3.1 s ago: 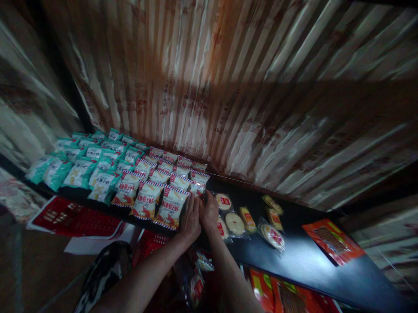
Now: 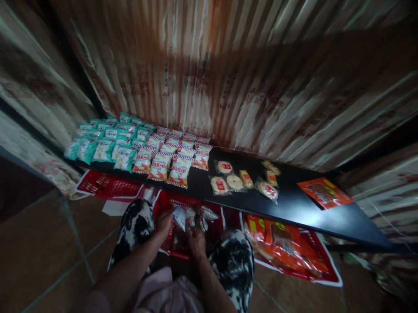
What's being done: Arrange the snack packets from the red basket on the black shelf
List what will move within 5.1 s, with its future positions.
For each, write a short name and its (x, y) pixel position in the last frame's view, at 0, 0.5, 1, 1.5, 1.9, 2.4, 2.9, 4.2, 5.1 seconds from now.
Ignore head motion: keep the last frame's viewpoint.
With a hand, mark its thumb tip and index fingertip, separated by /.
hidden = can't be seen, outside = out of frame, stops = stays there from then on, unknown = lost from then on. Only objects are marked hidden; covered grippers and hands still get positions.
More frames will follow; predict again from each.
white and orange snack packet with striped edges: (182, 217) (184, 221) (183, 229) (186, 225) (190, 225) (188, 227) (185, 228) (182, 227) (182, 219)
right hand: (190, 228)/(186, 230) (203, 218)/(196, 229) (196, 230)/(195, 221) (195, 227)/(198, 223) (198, 228)/(208, 223) (199, 228)/(196, 226) (192, 235)/(192, 233) (192, 233)/(193, 230) (188, 233)/(188, 226)

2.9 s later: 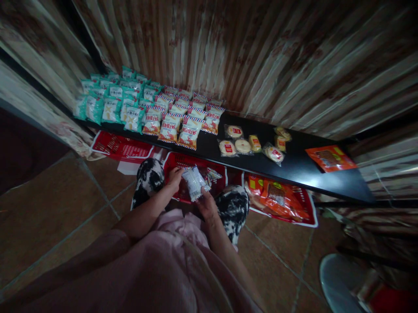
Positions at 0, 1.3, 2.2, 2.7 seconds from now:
left hand: (185, 168)/(184, 172) (193, 172)/(194, 175) unknown
right hand: (201, 187)/(201, 186) (201, 186)/(201, 184) (198, 186)/(197, 181) (192, 185)/(197, 179)

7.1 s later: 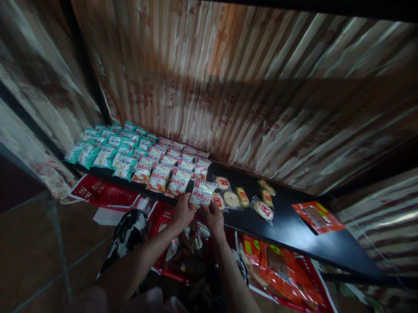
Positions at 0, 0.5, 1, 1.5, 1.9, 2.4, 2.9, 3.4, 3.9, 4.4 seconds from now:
white and orange snack packet with striped edges: (202, 194) (201, 190) (202, 186) (202, 182) (201, 179) stops
left hand: (191, 205)/(192, 195) (194, 205)/(195, 193) (196, 200)/(195, 189) (197, 197)/(195, 185) (196, 196)/(195, 185) (196, 196)/(197, 185) (196, 197)/(198, 187) (167, 194)/(166, 182) (163, 188)/(155, 176) (163, 180)/(155, 169)

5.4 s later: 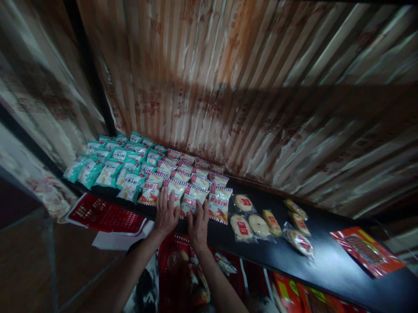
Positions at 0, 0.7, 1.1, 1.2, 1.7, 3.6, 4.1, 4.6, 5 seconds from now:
right hand: (191, 213)/(197, 200) (190, 206)/(192, 193) (188, 205)/(192, 193) (188, 206)/(192, 193) (188, 208)/(193, 195) (205, 297)/(206, 289) (198, 297)/(196, 288) (197, 297)/(197, 290) (193, 297)/(194, 284)

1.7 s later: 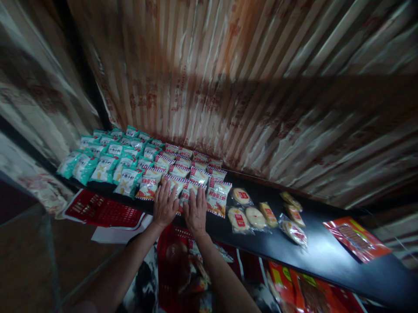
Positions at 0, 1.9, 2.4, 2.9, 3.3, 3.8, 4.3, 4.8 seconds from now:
right hand: (186, 202)/(191, 189) (204, 285)/(204, 278) (197, 285)/(195, 277) (196, 285)/(196, 278) (192, 286)/(193, 274) (190, 287)/(192, 273) (192, 287)/(193, 275) (194, 282)/(198, 265)

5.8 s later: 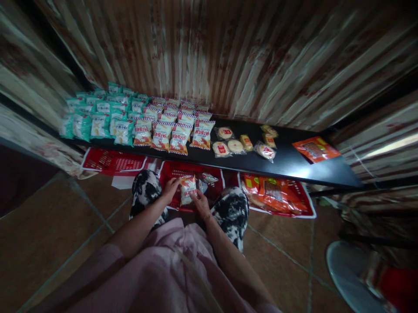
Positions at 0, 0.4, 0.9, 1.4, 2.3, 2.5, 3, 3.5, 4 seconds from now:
left hand: (181, 178)/(181, 182) (185, 185)/(184, 184) (181, 185)/(182, 185) (180, 185)/(182, 184) (176, 180)/(183, 184) (180, 182)/(185, 185) (189, 194)/(190, 194) (181, 182)/(184, 186) (182, 183)/(185, 188)
right hand: (191, 192)/(190, 191) (191, 193)/(190, 191) (195, 191)/(197, 189) (195, 191)/(198, 194) (204, 183)/(203, 184) (205, 182)/(203, 182) (198, 183)/(196, 183) (195, 188)/(194, 189) (185, 195)/(189, 192)

